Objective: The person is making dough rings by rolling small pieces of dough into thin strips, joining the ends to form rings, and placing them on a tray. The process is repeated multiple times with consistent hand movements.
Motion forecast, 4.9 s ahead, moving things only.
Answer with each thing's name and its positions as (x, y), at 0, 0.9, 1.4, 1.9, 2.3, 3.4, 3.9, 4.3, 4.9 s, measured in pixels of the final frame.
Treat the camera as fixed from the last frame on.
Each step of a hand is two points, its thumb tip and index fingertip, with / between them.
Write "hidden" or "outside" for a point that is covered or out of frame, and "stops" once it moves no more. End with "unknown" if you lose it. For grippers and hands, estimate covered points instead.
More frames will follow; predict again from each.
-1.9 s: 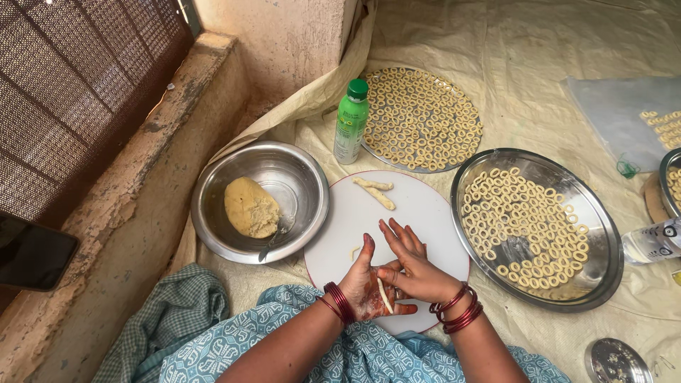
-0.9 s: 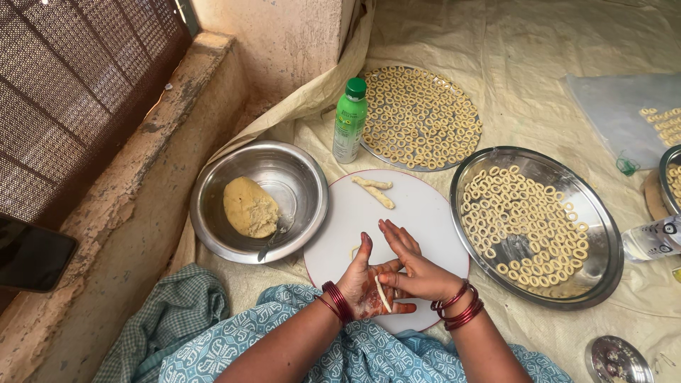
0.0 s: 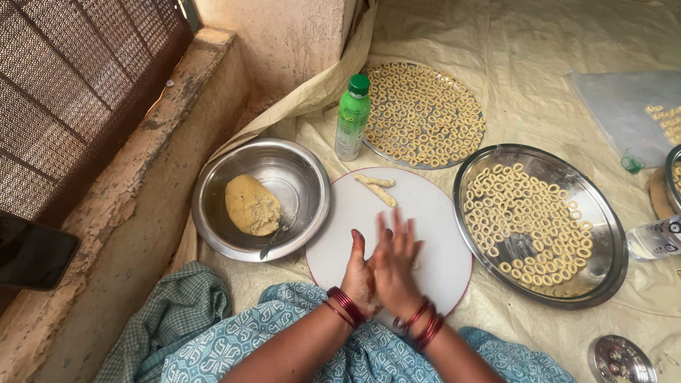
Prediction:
thin dough strip / ring: (379, 278) (372, 257) (393, 231) (396, 236) (394, 236) (392, 237) (390, 237) (421, 240) (422, 252)
left hand: (350, 234)/(397, 233) (338, 222)/(391, 228) (377, 233)/(380, 225) (385, 237)/(386, 227) (387, 247)/(391, 227) (379, 238)/(385, 230) (382, 241)/(387, 237) (370, 231)/(379, 233) (352, 239)/(349, 232)
right hand: (376, 258)/(378, 221) (377, 260)/(376, 246) (415, 231)/(408, 226) (410, 234)/(406, 228) (404, 240)/(397, 233) (401, 241)/(406, 215) (397, 243)/(402, 216) (420, 239)/(427, 219) (430, 246)/(430, 236)

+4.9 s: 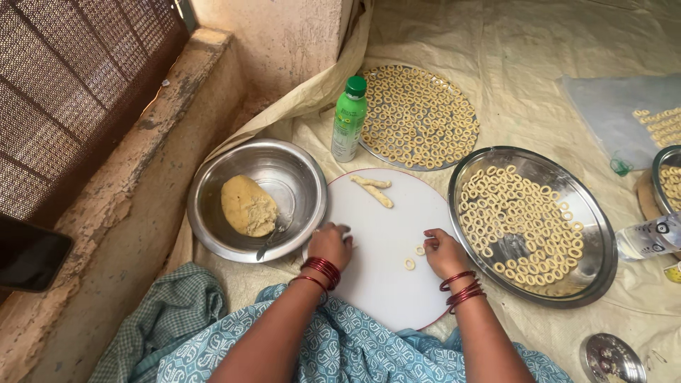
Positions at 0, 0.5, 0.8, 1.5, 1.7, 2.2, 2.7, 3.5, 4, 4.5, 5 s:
small dough scrap: hidden (355, 253) (370, 244) (353, 244) (347, 244) hidden hidden hidden hidden hidden hidden
left hand: (351, 239)/(348, 231) (350, 253)/(352, 250) (370, 251)/(370, 249) (338, 207)/(371, 216) (313, 205)/(355, 203) (321, 210)/(368, 208) (362, 222)/(370, 233) (364, 218)/(365, 224) (364, 223)/(365, 229) (360, 228)/(360, 233) (355, 229)/(354, 233)
right hand: (429, 246)/(428, 235) (402, 246)/(402, 233) (375, 258)/(372, 240) (360, 259)/(362, 248) (345, 280)/(347, 247) (349, 283)/(358, 233) (377, 257)/(383, 235) (391, 206)/(397, 201) (387, 209)/(395, 202) (394, 206)/(398, 200) (400, 202)/(397, 195)

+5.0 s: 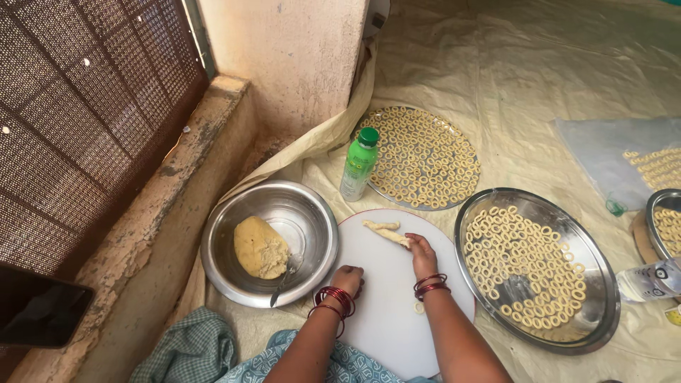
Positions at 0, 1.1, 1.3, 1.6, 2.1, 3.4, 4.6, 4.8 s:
small dough piece / strip: hidden hidden hidden (423, 238) (433, 244) (392, 243) hidden hidden
left hand: (363, 268)/(362, 271) (361, 268)/(359, 271) (360, 268)/(359, 272) (359, 268)/(358, 271) (360, 269)/(359, 272) (360, 269)/(359, 272) (340, 250)/(360, 268) (343, 246)/(368, 263)
right hand: (407, 240)/(404, 233) (409, 238)/(412, 239) (413, 236)/(413, 237) (429, 230)/(423, 232) (439, 238)/(433, 238) (394, 240)/(394, 235) (357, 289)/(355, 280) (356, 285)/(357, 276)

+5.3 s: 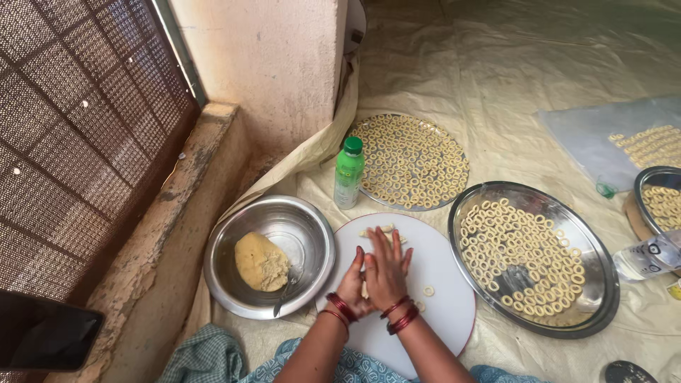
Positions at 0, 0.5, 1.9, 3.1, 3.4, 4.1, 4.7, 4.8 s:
small dough piece / strip: (365, 288) hidden hidden hidden hidden (381, 299) (376, 291) (375, 290)
left hand: (354, 250)/(387, 254) (357, 257)/(394, 256) (337, 261)/(373, 245) (338, 260)/(376, 249) (339, 262)/(381, 251) (340, 262)/(388, 254) (337, 260)/(380, 253) (336, 259)/(381, 251)
right hand: (369, 256)/(370, 234) (363, 265)/(368, 231) (352, 290)/(363, 246) (353, 274)/(358, 240) (358, 273)/(359, 238) (365, 262)/(367, 231) (349, 282)/(348, 248) (345, 290)/(340, 257)

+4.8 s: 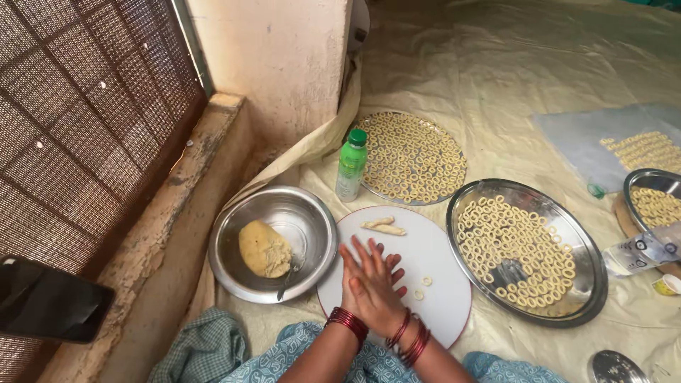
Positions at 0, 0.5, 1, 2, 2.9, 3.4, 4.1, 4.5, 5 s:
small dough piece / strip: (378, 280) (374, 273) (342, 280) hidden hidden hidden hidden (390, 272) (401, 272)
left hand: (341, 250)/(384, 244) (326, 241)/(379, 226) (321, 245)/(359, 233) (361, 259)/(378, 238) (343, 249)/(364, 234) (386, 261)/(395, 242) (349, 250)/(380, 239) (347, 248)/(396, 242) (386, 252)/(398, 247)
right hand: (350, 279)/(344, 247) (399, 248)/(393, 228) (349, 300)/(351, 263) (398, 232)/(386, 218) (381, 292)/(373, 258) (415, 268)/(394, 244) (377, 281)/(377, 245) (429, 245)/(420, 228) (406, 281)/(406, 272)

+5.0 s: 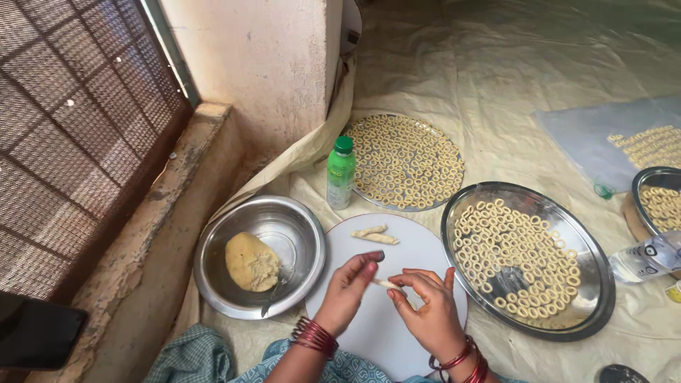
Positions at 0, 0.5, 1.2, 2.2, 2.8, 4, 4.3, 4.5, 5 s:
small dough piece / strip: (386, 284) (390, 290) (373, 283) (384, 287) (366, 299) (389, 319) (388, 305) (387, 297) (385, 280)
left hand: (370, 264)/(384, 257) (390, 292)/(391, 291) (368, 269)/(373, 271) (374, 271)/(377, 274) (339, 266)/(384, 265) (360, 282)/(408, 282) (364, 282)/(412, 297) (375, 278)/(407, 306) (369, 265)/(351, 249)
right hand: (391, 293)/(392, 284) (396, 298)/(395, 288) (392, 294)/(393, 290) (384, 302)/(391, 286) (375, 306)/(380, 300) (382, 290)/(383, 253) (375, 296)/(374, 262) (405, 277)/(407, 263) (385, 288)/(382, 281)

